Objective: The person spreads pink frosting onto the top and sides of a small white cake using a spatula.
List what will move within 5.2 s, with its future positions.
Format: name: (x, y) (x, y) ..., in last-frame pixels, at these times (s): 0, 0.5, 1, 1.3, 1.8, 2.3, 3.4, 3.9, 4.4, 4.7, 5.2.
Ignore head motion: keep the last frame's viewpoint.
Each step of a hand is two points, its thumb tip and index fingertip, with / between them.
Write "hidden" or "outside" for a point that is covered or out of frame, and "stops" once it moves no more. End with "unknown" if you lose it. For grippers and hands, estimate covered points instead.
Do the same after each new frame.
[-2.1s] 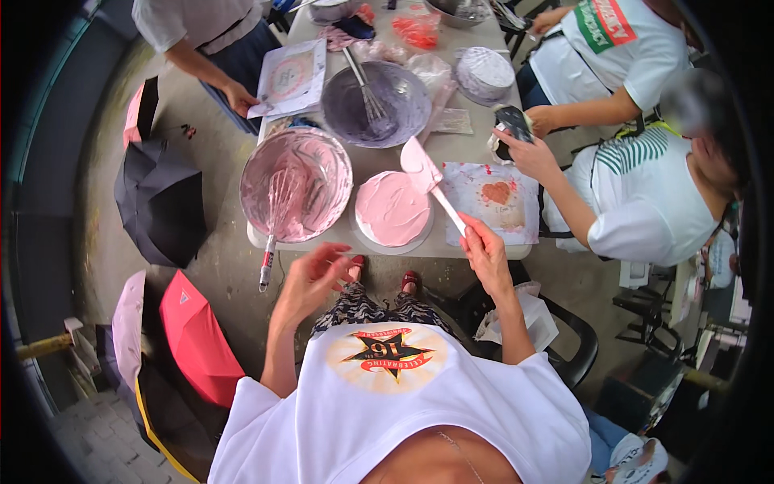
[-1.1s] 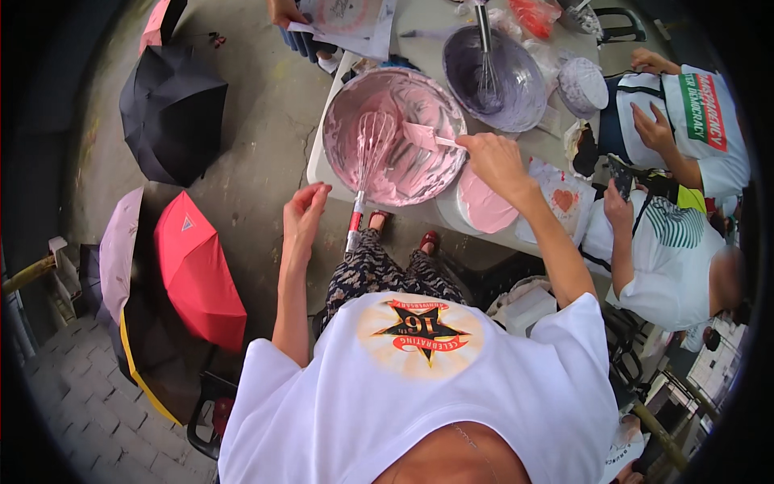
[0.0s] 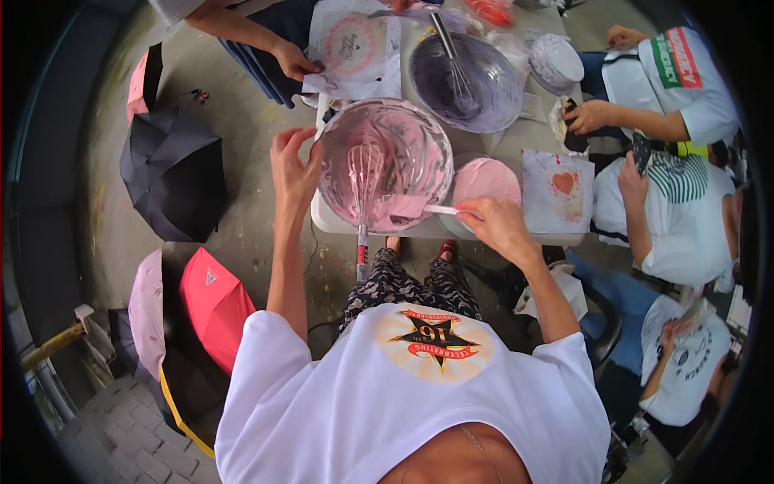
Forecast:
white spatula: (426, 208) (416, 196) (413, 213) (428, 220) (508, 207) (532, 241) (531, 232) (529, 234) (526, 242) (531, 233) (531, 224)
left hand: (316, 146)/(312, 133) (331, 217)/(326, 216) (332, 212)/(326, 211) (318, 210)/(314, 209) (342, 234)/(324, 221) (422, 261)/(422, 238) (419, 204)/(412, 199) (420, 204)/(411, 193) (415, 209)/(414, 196) (424, 260)/(430, 238) outside
right hand: (464, 214)/(464, 207) (454, 200)/(448, 192) (456, 214)/(448, 206) (476, 221)/(466, 214) (551, 241)/(547, 228) (555, 275)/(552, 266) (553, 261)/(550, 254) (549, 265)/(547, 256) (548, 272)/(544, 261) (550, 267)/(547, 256) (549, 259)/(546, 250)

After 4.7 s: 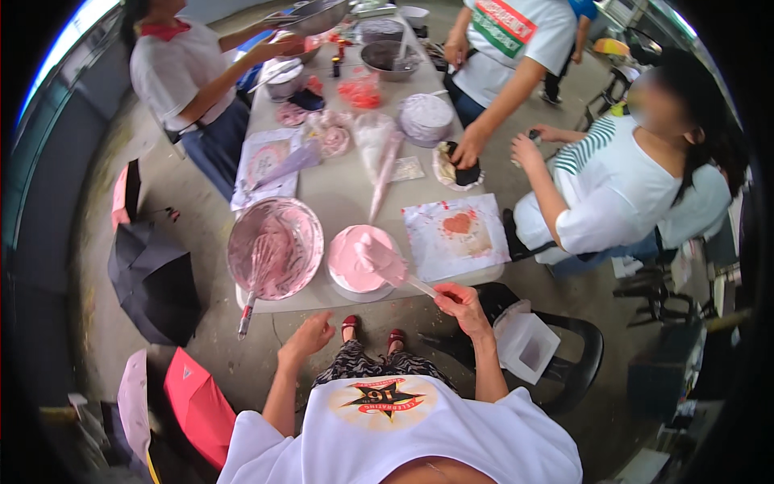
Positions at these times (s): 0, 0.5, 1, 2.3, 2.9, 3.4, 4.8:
white spatula: (403, 275) (405, 267) (407, 273) (402, 256) (401, 252) (400, 242) (427, 295)
left hand: (326, 327)/(329, 308) (300, 59)/(294, 51) (327, 319)/(329, 311) (314, 284)/(317, 283) (317, 287)/(320, 285) (324, 297)/(327, 296) (329, 319)/(325, 316)
right hand: (437, 299)/(431, 291) (437, 294)/(433, 287) (442, 297)/(435, 292) (422, 277)/(419, 271) (421, 273)/(417, 268) (417, 264)/(412, 258) (454, 315)/(454, 300)

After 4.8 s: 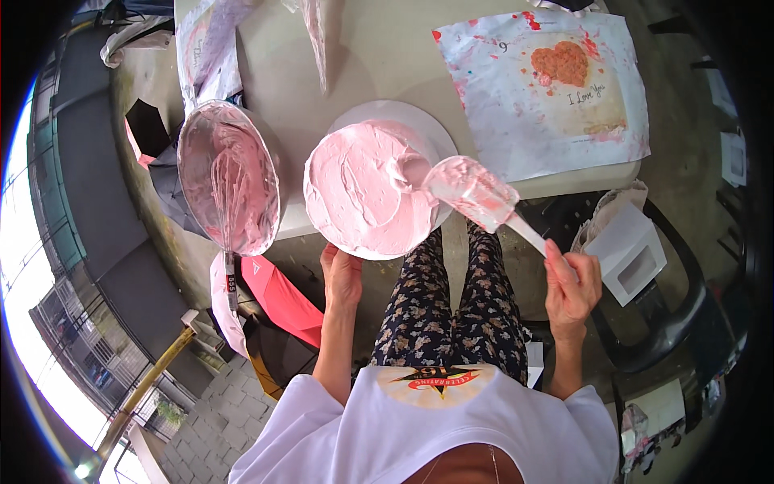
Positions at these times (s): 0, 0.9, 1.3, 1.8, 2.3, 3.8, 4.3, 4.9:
white spatula: (503, 213) (450, 200) (494, 253) (456, 160) (479, 154) (433, 234) (429, 190) (412, 90)
right hand: (545, 260)/(550, 243) (493, 257)/(491, 234) (532, 291)/(530, 271) (533, 202)/(520, 186) (545, 203)/(536, 185) (508, 268)/(486, 250) (520, 181)/(482, 169) (494, 82)/(461, 68)

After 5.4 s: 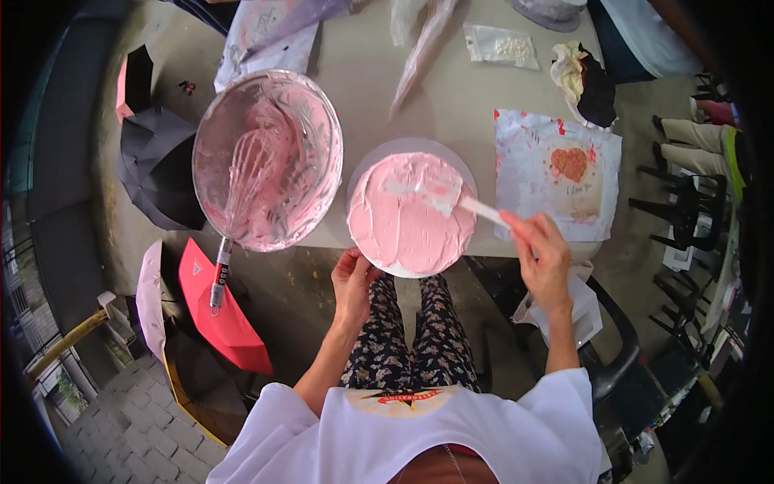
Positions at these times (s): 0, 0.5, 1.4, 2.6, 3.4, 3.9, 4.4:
white spatula: (457, 198) (481, 275) (467, 271) (410, 182) (280, 102) (298, 121) (299, 163)
metal whisk with red-labeled handle: (232, 224) (232, 224) (232, 224) (232, 224) (238, 226) (198, 212) (221, 212)
left hand: (367, 253)/(369, 252) (363, 247)/(366, 247) (372, 253)/(368, 245) (315, 266)/(320, 256) (250, 275)/(224, 239) (204, 275)/(202, 242) (219, 260)/(218, 230)
right hand: (518, 238)/(509, 218) (538, 299)/(531, 285) (492, 322)/(495, 304) (522, 290)/(506, 256) (337, 104)/(314, 92) (345, 105)/(329, 98) (364, 139)/(337, 143)

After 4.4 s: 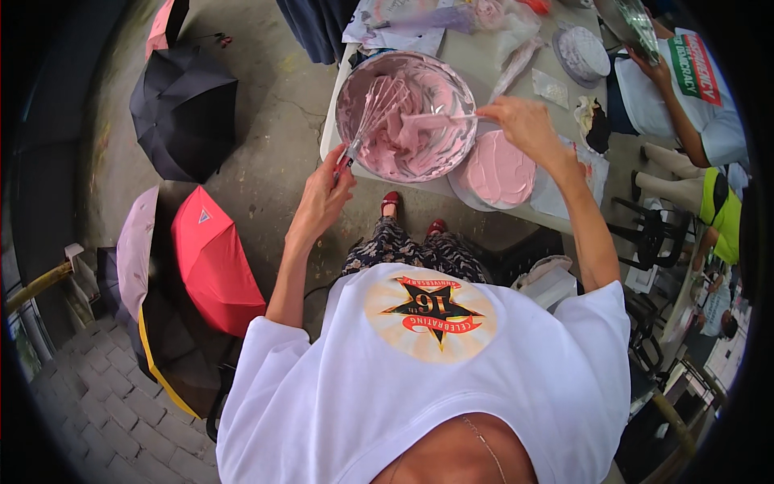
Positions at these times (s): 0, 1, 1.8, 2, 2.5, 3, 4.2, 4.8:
white spatula: (447, 119) (444, 142) (483, 145) (485, 146) (465, 151) (460, 152) (556, 224) (533, 223)
metal whisk with red-labeled handle: (362, 133) (364, 132) (368, 144) (375, 142) (377, 137) (381, 141) stops
left hand: (349, 172)/(345, 149) (354, 165)/(344, 147) (347, 189)/(342, 159) (350, 192)/(348, 158) (350, 191)/(351, 156) outside (453, 218)/(454, 204) (427, 176)/(421, 170)
right hand: (502, 120)/(481, 116) (492, 147)/(480, 144) (510, 189)/(509, 174) (509, 194)/(508, 177) (493, 195)/(490, 178) (492, 193)/(488, 176) (559, 269)/(559, 256) (538, 261)/(542, 252)

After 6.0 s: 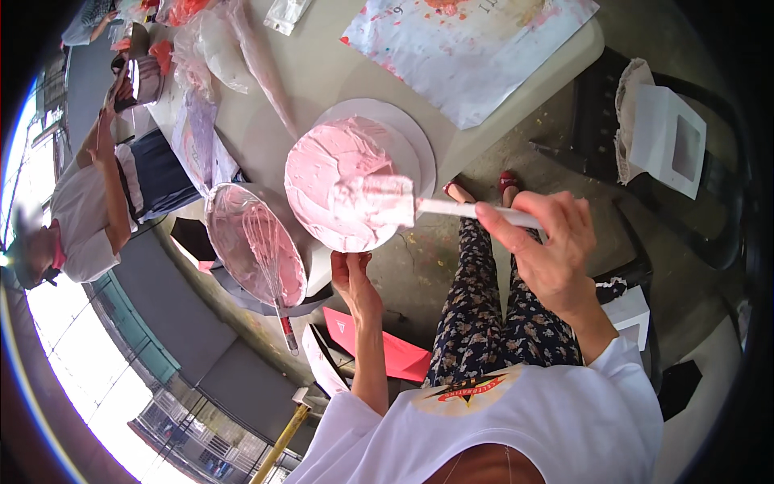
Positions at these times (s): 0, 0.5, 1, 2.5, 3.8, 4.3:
white spatula: (416, 204) (442, 178) (459, 203) (492, 209) (455, 146) (430, 96)
pink frosted cake on round stand: (345, 183) (349, 182) (353, 180) (353, 184) (365, 188) (371, 189)
left hand: (352, 248)/(352, 239) (348, 253)/(350, 243) (349, 256)/(354, 243) (352, 262)/(353, 248) (366, 268)/(367, 257) (372, 271)/(373, 259)
right hand: (511, 229)/(490, 210) (504, 222)/(497, 199) (514, 250)/(506, 227) (557, 237)/(547, 214) (540, 152)/(519, 131) (516, 95)/(492, 79)

